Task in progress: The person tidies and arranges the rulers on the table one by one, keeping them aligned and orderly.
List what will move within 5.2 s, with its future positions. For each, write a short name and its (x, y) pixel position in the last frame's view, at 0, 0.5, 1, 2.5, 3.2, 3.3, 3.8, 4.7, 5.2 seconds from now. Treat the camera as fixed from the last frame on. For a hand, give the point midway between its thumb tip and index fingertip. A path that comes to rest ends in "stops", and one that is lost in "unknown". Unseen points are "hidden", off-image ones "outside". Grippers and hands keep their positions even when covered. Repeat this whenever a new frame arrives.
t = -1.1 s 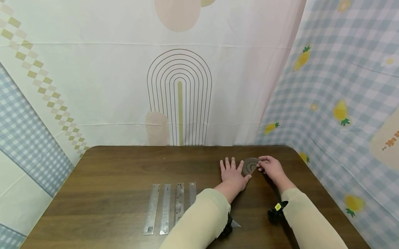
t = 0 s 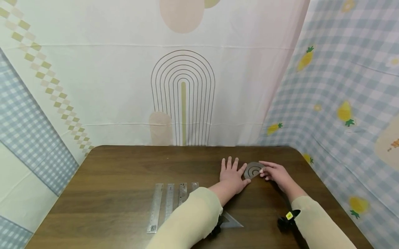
clear semicircular protractor: (253, 169) (251, 173) (250, 177) (260, 207) (262, 210) (262, 210) (262, 212) (262, 216) (262, 216)
left hand: (250, 171) (248, 175) (246, 178) (258, 207) (261, 210) stops
right hand: (262, 164) (262, 167) (261, 172) (270, 203) (272, 207) (271, 208) (266, 210) (267, 215) (268, 216)

